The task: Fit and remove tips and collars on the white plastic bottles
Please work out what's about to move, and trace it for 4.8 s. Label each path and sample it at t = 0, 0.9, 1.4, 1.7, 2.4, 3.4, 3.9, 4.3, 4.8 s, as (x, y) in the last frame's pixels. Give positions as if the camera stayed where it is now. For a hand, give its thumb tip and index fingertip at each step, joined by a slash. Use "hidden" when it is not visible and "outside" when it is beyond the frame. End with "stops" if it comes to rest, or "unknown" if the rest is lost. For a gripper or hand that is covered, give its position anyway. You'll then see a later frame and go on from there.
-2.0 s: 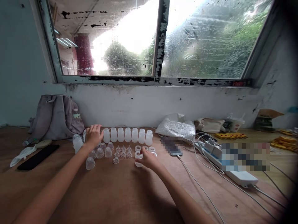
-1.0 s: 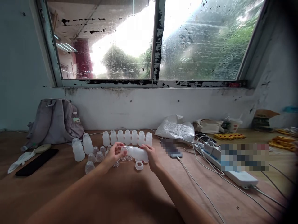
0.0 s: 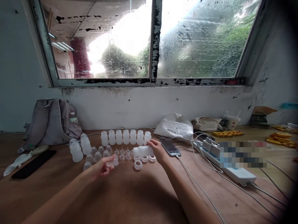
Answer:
white plastic baby bottle: (146, 151) (143, 153) (136, 160) (134, 162) (137, 157) (137, 150) (126, 141) (98, 133) (98, 139)
clear dome bottle cap: (113, 162) (96, 166) stops
white screw collar ring: (136, 152) (134, 153) (130, 159) (126, 163) (127, 158) (126, 176) stops
clear silicone bottle tip: (132, 153) (130, 153) (127, 155) (126, 156) (122, 159) (126, 173) stops
left hand: (118, 155)/(117, 165) (103, 163)/(103, 151) (128, 165)/(127, 160) (130, 174)/(130, 171) (120, 156)/(118, 165) (128, 146)/(127, 144) (123, 133)/(121, 134) (99, 126)/(97, 127) (98, 132)/(97, 134)
right hand: (145, 144)/(145, 149) (146, 144)/(145, 149) (140, 148)/(139, 155) (138, 149)/(137, 155) (142, 146)/(140, 152) (141, 145)/(138, 146) (142, 144)/(138, 146) (138, 150)/(138, 149) (138, 152)/(137, 151)

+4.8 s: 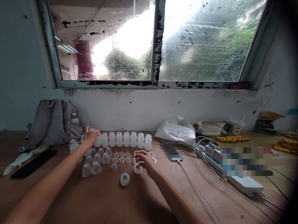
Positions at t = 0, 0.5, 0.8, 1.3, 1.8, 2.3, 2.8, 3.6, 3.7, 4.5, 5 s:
white plastic baby bottle: (87, 151) (87, 151) (87, 151) (87, 151) (87, 151) (87, 151) (87, 151) (87, 151) (87, 151) (85, 149) (103, 136)
clear dome bottle cap: (84, 138) (84, 138) (84, 138) (84, 138) (84, 138) (84, 138) (84, 138) (84, 138) (84, 138) (84, 139) (95, 129)
white screw collar ring: (125, 180) (125, 180) (125, 180) (125, 180) (126, 170) (125, 170) (140, 156) (144, 170) stops
clear silicone bottle tip: (125, 177) (125, 177) (125, 177) (125, 177) (125, 167) (122, 167) stops
left hand: (98, 133)/(98, 135) (99, 137)/(98, 138) (98, 137)/(98, 138) (97, 137)/(98, 137) (125, 164)/(124, 160) (121, 167)/(124, 166) (121, 168)/(122, 161) (121, 166)/(122, 159) (121, 166)/(122, 159) (87, 137)/(82, 133) (100, 131)/(97, 125)
right hand: (138, 155)/(137, 154) (134, 165)/(131, 161) (133, 178)/(127, 171) (130, 187)/(125, 175) (127, 177)/(128, 169) (126, 175)/(122, 165) (139, 160)/(137, 152) (149, 177)/(148, 166) unknown

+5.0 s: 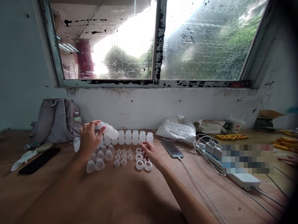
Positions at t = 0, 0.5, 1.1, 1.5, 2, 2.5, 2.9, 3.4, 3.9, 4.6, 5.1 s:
white plastic baby bottle: (110, 132) (137, 157) (147, 147) (146, 150) (143, 151) (136, 160) (134, 162) (136, 157) stops
clear dome bottle cap: (100, 127) (125, 164) (122, 159) (109, 157) (109, 161) stops
white screw collar ring: (103, 129) (129, 162) (139, 149) (137, 152) (135, 153) (128, 166) (128, 167) (128, 162) (131, 160) stops
clear silicone bottle tip: hidden hidden (134, 150) (133, 152) (131, 154) hidden hidden hidden (126, 162) hidden hidden
left hand: (105, 128)/(101, 123) (131, 165)/(128, 161) (120, 155)/(124, 161) (111, 160)/(112, 152) (117, 160)/(118, 150) (133, 174)/(134, 174) (135, 169)/(134, 164) (133, 167)/(134, 164) (133, 165)/(131, 157) (129, 158)/(130, 157) (130, 160)/(132, 166)
right hand: (142, 144)/(140, 146) (140, 147)/(141, 151) (153, 140)/(152, 143) (149, 142)/(149, 145) (146, 143)/(146, 147) (137, 150)/(140, 155) (135, 154)/(137, 152) (139, 149)/(141, 149) (142, 146)/(143, 149) stops

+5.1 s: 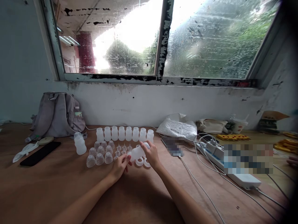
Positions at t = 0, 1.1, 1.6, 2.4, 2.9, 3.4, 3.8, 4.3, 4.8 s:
white plastic baby bottle: (138, 152) (139, 151) (141, 148) (141, 141) (140, 142) (139, 142) (135, 143) (107, 133) (92, 136)
white screw collar ring: (130, 156) (130, 154) (129, 155) (128, 174) (129, 172) stops
clear silicone bottle tip: hidden hidden (126, 155) (128, 170) stops
left hand: (130, 156)/(132, 162) (127, 153)/(126, 163) (126, 151)/(122, 165) (133, 164)/(129, 166) (133, 163)/(129, 165) (135, 139)/(131, 133) (132, 139)/(128, 136) (105, 127)/(103, 127) (93, 131)/(93, 131)
right hand: (142, 143)/(142, 147) (144, 141)/(143, 145) (148, 140)/(146, 143) (147, 140)/(142, 141) (145, 141)/(141, 143) (145, 140)/(140, 143) (141, 142)/(137, 144) (136, 147)/(135, 147) (132, 153)/(133, 154)

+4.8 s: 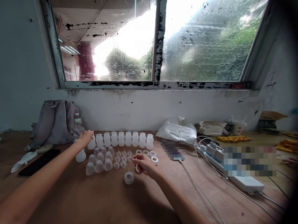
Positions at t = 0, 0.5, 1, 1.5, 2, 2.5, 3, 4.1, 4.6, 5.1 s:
white screw collar ring: (129, 179) (129, 179) (128, 179) (129, 179) (129, 172) (124, 169) (124, 169) (121, 164) (120, 163) (123, 164)
clear silicone bottle tip: (129, 175) (129, 175) (129, 176) (129, 175) (128, 169) (125, 167) (126, 167) (130, 162) stops
left hand: (92, 137)/(92, 137) (93, 139)/(94, 139) (93, 139)/(93, 138) (110, 142)/(110, 141) (119, 166)/(122, 164) (125, 175)/(127, 164) (126, 176)/(127, 165) (122, 168)/(123, 159) (121, 166)/(121, 158) (124, 167)/(124, 159)
right hand: (132, 159)/(132, 160) (130, 166)/(130, 167) (128, 177)/(127, 172) (129, 179)/(129, 173) (127, 171)/(131, 170) (128, 168)/(128, 168) (129, 171)/(128, 167) (132, 165)/(129, 161) (131, 165)/(129, 162) (131, 164)/(126, 161)

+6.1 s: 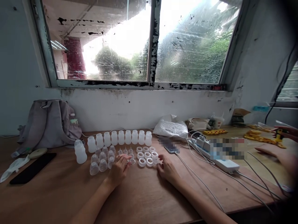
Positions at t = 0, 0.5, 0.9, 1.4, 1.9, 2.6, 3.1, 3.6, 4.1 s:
white plastic baby bottle: (81, 154) (81, 154) (81, 154) (81, 154) (80, 150) (128, 169) (130, 169) (126, 177) (114, 163)
clear dome bottle cap: (78, 144) (78, 144) (78, 144) (78, 144) (78, 143) (134, 162) (136, 161) (136, 161) (132, 165)
left hand: (129, 163)/(132, 158) (129, 164)/(133, 160) (130, 165)/(133, 163) (107, 151)/(110, 147) (89, 149)/(77, 147) (131, 172)/(132, 161) (135, 175)/(134, 163) (134, 177)/(134, 172) (117, 154)/(119, 152)
right hand: (160, 164)/(158, 158) (159, 161)/(157, 160) (159, 163)/(157, 160) (163, 163)/(158, 160) (162, 163)/(158, 160) (134, 156)/(133, 160) (137, 153)/(136, 160) (136, 153)/(135, 161) (129, 165)/(130, 164)

